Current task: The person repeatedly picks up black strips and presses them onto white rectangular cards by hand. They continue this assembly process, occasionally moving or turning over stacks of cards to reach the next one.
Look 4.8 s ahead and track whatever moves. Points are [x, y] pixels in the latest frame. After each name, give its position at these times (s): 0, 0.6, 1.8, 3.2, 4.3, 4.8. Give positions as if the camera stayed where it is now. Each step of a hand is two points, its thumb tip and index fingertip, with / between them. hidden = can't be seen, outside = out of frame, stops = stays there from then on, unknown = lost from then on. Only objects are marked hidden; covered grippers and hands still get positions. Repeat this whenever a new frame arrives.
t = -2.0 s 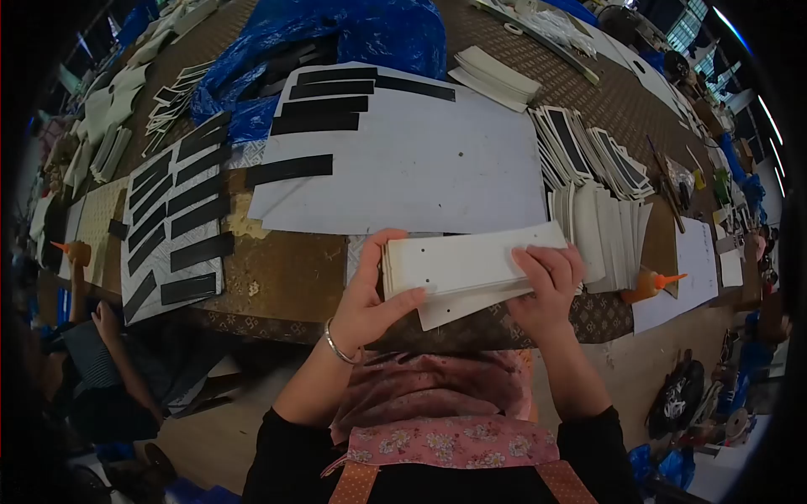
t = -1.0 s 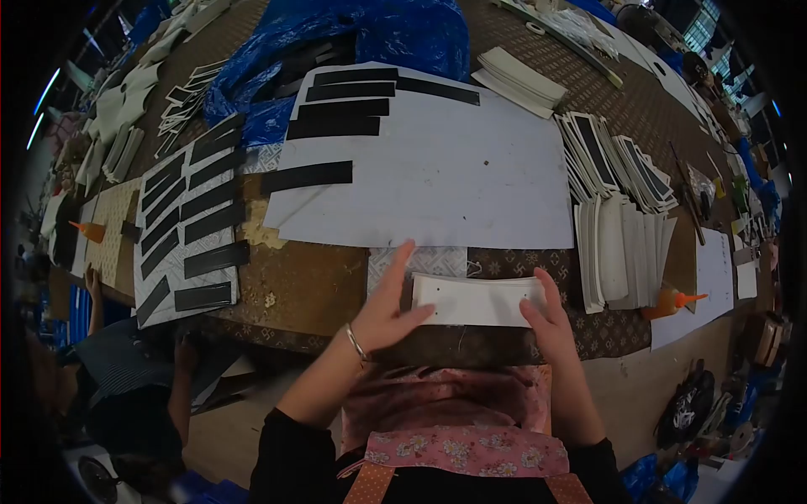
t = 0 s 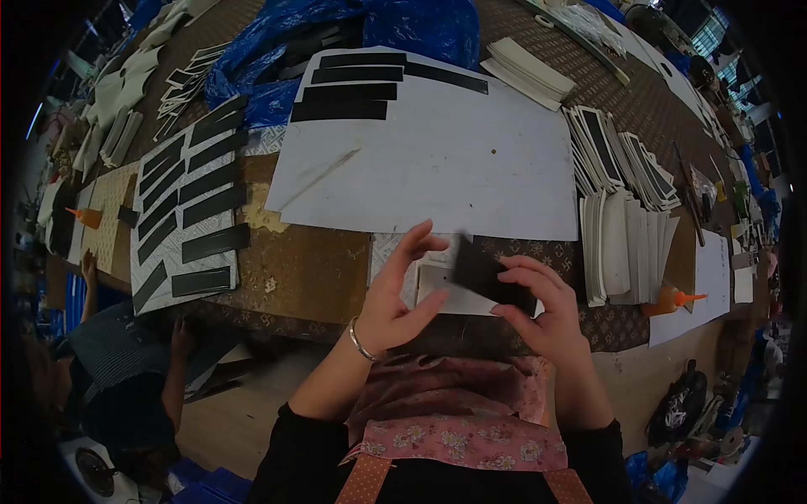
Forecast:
black strip: [492, 277] [477, 293] [487, 294] [481, 293] [457, 362] [458, 371]
white card: [469, 297] [482, 291] [494, 292] [483, 292] [456, 361] [457, 372]
black strip: [339, 111] [339, 111] [339, 111] [339, 111] [300, 139] [333, 237]
left hand: [438, 292]/[425, 221] [416, 300]/[415, 260] [426, 300]/[418, 263] [415, 319]/[430, 281] [262, 175]/[250, 161] [296, 291]/[284, 270]
right hand: [499, 313]/[509, 282] [496, 315]/[491, 293] [532, 301]/[551, 266] [517, 323]/[521, 293] [488, 382]/[486, 370] [471, 384]/[473, 355]

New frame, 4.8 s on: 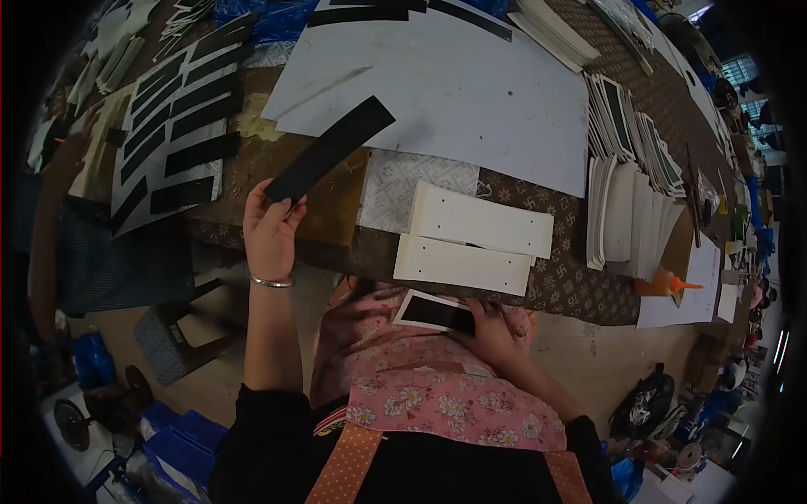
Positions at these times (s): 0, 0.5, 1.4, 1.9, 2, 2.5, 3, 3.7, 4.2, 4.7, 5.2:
black strip: [444, 315] [498, 301] [486, 162] [478, 251] [476, 254] [478, 260] [476, 263] [478, 265] [478, 265] [480, 290] [497, 151]
white card: [444, 315] [479, 293] [486, 169] [478, 252] [476, 256] [478, 260] [476, 263] [478, 265] [478, 265] [480, 290] [497, 151]
left hand: [281, 202]/[271, 179] [275, 218]/[263, 192] [302, 191]/[287, 165] [424, 254]/[428, 211] [423, 260]/[429, 233] [433, 269]/[431, 243] [430, 268]/[428, 240] [429, 267]/[431, 237] [426, 258]/[434, 235] [459, 276]/[460, 262] [452, 259]/[458, 211]
right hand: [455, 331]/[462, 299] [527, 300]/[532, 278] [510, 160]/[511, 152] [522, 261]/[520, 239] [542, 261]/[545, 241] [549, 265]/[542, 265] [551, 269]/[547, 256] [553, 266]/[545, 256] [554, 267]/[545, 259] [486, 299]/[495, 263] [542, 148]/[537, 142]

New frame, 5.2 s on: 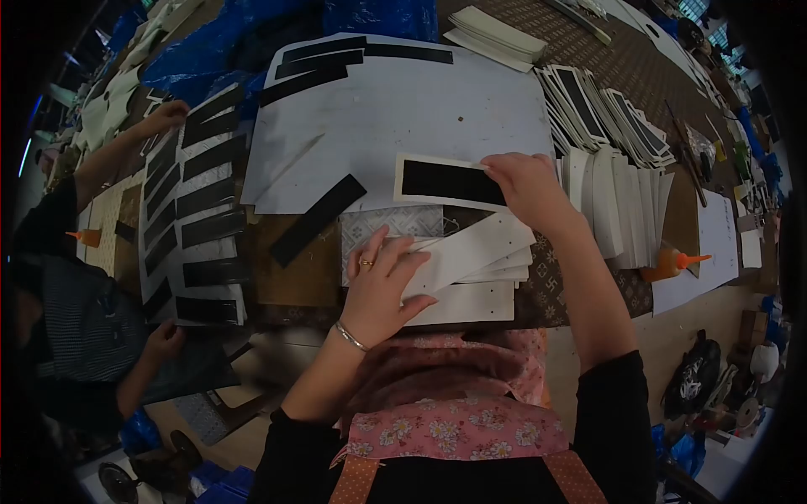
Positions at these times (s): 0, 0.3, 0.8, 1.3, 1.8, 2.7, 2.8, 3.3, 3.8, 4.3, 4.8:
black strip: [456, 184] [453, 196] [461, 200] stops
white card: [456, 184] [453, 196] [461, 200] stops
black strip: [318, 219] [318, 219] [337, 221] [463, 275] [454, 268] [452, 270] [451, 271] [455, 272] [465, 269] stops
white card: [460, 252] [454, 258] [459, 264] [466, 263] [453, 266] [456, 269] [456, 270] [460, 272] stops
left hand: [427, 302]/[421, 257] [373, 255]/[362, 217] [338, 238]/[321, 191] [443, 323]/[419, 241] [395, 277]/[394, 243] [395, 281]/[397, 253] stops
right hand: [492, 171]/[487, 166] [466, 214]/[462, 184] [451, 294]/[456, 236] [450, 324]/[461, 295] [477, 292]/[469, 269] [468, 294]/[458, 272] [469, 297]/[458, 274] [466, 295]/[456, 275] [516, 278]/[535, 245] [513, 281]/[522, 251] [511, 283]/[520, 251]

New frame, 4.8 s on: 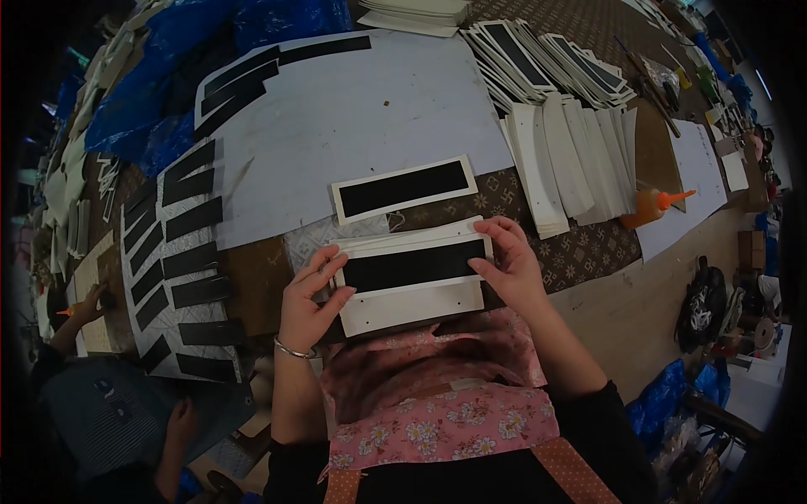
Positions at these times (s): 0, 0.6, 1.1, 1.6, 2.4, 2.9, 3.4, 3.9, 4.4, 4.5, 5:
black strip: [403, 188] [403, 188] [404, 188] [403, 198] [405, 195] [403, 194] [401, 192] [393, 191] [382, 189] hidden hidden
white card: [403, 188] [403, 188] [404, 188] [404, 199] [405, 195] [403, 194] [401, 192] [392, 192] [380, 193] hidden hidden
black strip: [414, 265] [408, 267] [386, 138] [398, 162] [419, 149] [419, 149] [413, 152] [401, 191] stops
white card: [414, 265] [409, 267] [387, 138] [399, 162] [419, 149] [419, 149] [412, 152] [400, 191] stops
black strip: hidden hidden hidden hidden hidden [137, 286] [137, 286] [269, 187] [283, 194] [277, 188] [359, 291]
left hand: [349, 293]/[343, 258] [379, 322]/[380, 275] [354, 209]/[350, 179] [357, 224]/[361, 196] [357, 225]/[360, 195] [358, 223]/[361, 194] [355, 217]/[357, 194] [283, 220]/[273, 180] [285, 238]/[248, 187] [285, 238]/[241, 184] [333, 281]/[321, 239]
right hand: [473, 264]/[475, 228] [455, 288]/[450, 248] [458, 156]/[452, 140] [445, 186]/[441, 160] [457, 205]/[451, 183] [457, 207]/[451, 188] [470, 166]/[462, 130] [458, 198]/[438, 153] [473, 236]/[469, 189] [454, 262]/[452, 219] [422, 289]/[412, 265]

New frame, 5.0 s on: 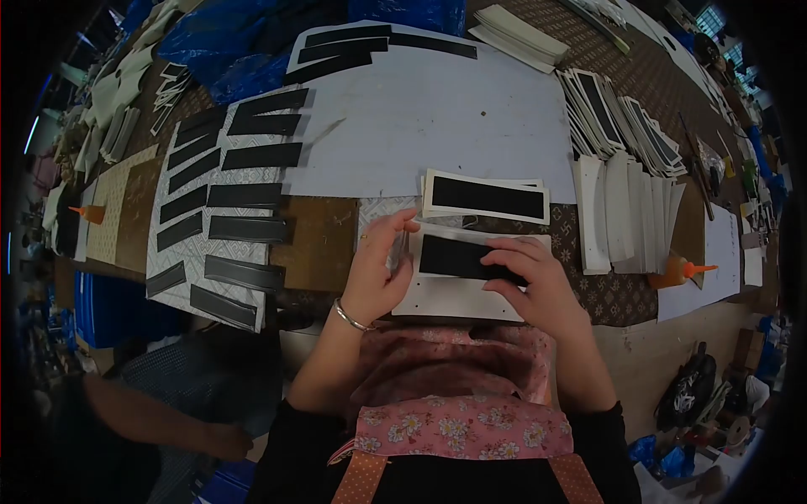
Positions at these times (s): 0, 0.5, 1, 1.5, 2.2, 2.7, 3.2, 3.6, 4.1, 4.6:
black strip: [473, 261] [470, 253] [483, 254] [479, 256] [476, 256] [468, 258] [491, 188] stops
white card: [475, 255] [472, 254] [480, 258] [474, 258] [473, 258] [468, 259] [490, 189] stops
black strip: [327, 67] [327, 67] [327, 67] [327, 67] [327, 67] [327, 67] [334, 66] [381, 72] [500, 249] [454, 316]
left hand: [406, 255]/[412, 212] [408, 257]/[406, 220] [416, 264]/[406, 228] [413, 263]/[405, 230] [434, 282]/[460, 259] [387, 286]/[399, 245] [322, 81]/[327, 49] [368, 85]/[377, 46] [443, 275]/[431, 203] [387, 299]/[388, 271]
right hand: [492, 283]/[492, 260] [479, 274]/[473, 254] [529, 258]/[547, 222] [530, 259]/[544, 235] [499, 284]/[495, 259] [492, 287]/[488, 241] [526, 232]/[541, 182] [570, 245]/[589, 212] [525, 292]/[538, 270] [484, 337]/[478, 320]

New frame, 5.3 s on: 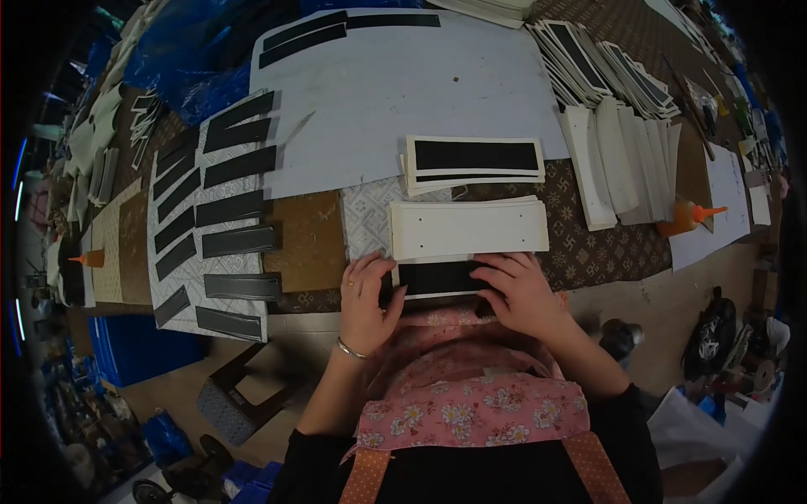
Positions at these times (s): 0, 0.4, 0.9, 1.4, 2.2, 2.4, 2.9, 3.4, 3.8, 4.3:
stack of white cards: [469, 228] [469, 228] [469, 228] [469, 228] [469, 228] [469, 228] [469, 228] [469, 228] [469, 228] [475, 208]
black strip: [454, 277] [454, 276] [462, 275] [459, 275] [461, 288] [471, 189] [474, 149] stops
white card: [454, 277] [454, 276] [463, 275] [459, 275] [462, 288] [472, 189] [474, 149] stops
black strip: [303, 44] [303, 44] [303, 44] [303, 44] [303, 44] [303, 44] [303, 46] [359, 36] [530, 272] [574, 219]
left hand: [399, 290]/[392, 264] [401, 289]/[400, 266] [402, 290]/[405, 270] [401, 294]/[410, 274] [364, 306]/[368, 279] [325, 198]/[322, 165] [309, 56]/[316, 26] [334, 51]/[353, 11] [519, 292]/[518, 192] [417, 195]/[440, 175]
right hand: [484, 293]/[477, 276] [485, 293]/[477, 275] [525, 277]/[537, 257] [524, 279]/[521, 266] [541, 306]/[524, 290] [577, 215]/[555, 196] [563, 210]/[559, 190] [570, 210]/[570, 193] [507, 263]/[550, 250] [564, 257]/[586, 247]

